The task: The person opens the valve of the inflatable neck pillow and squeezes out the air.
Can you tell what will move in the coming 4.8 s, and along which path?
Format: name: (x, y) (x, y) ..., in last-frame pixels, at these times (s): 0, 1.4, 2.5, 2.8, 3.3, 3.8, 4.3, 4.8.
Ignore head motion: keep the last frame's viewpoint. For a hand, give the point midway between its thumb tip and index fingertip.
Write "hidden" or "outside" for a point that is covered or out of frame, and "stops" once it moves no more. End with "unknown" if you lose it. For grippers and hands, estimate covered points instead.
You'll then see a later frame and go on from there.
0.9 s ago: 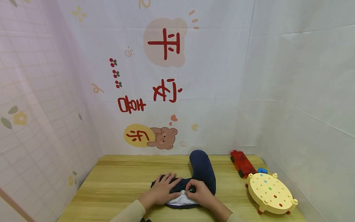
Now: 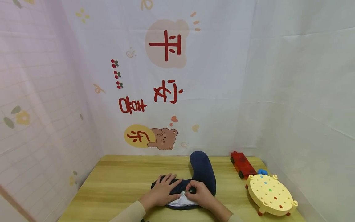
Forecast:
navy inflatable neck pillow: (189, 184) (190, 186) (191, 187) (192, 187) (191, 188) (191, 189) (189, 190) (187, 191)
left hand: (182, 191) (187, 195) stops
right hand: (186, 196) (186, 192) (191, 161) (192, 160) (194, 159) (195, 165) (195, 173) (195, 176)

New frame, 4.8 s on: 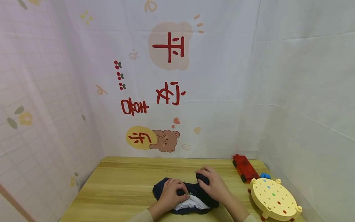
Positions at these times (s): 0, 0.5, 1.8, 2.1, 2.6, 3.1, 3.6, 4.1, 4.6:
right hand: (197, 179) (198, 183) (193, 192) stops

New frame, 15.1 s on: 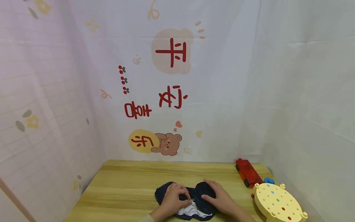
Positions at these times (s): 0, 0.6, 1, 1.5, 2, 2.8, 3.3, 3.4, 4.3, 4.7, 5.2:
left hand: (191, 204) (191, 204) (191, 203) (191, 203) (191, 201) (187, 194) (190, 202) (191, 202) unknown
right hand: (202, 189) (190, 203) (189, 202) (188, 202) (189, 199) (189, 204) stops

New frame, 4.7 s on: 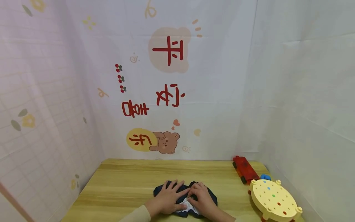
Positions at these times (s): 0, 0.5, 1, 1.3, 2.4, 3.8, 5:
navy inflatable neck pillow: (186, 198) (186, 198) (186, 197) (185, 195) (185, 187) (188, 188) (189, 190)
right hand: (187, 202) (187, 201) (198, 188) (198, 190) (216, 176) (201, 179) (198, 184)

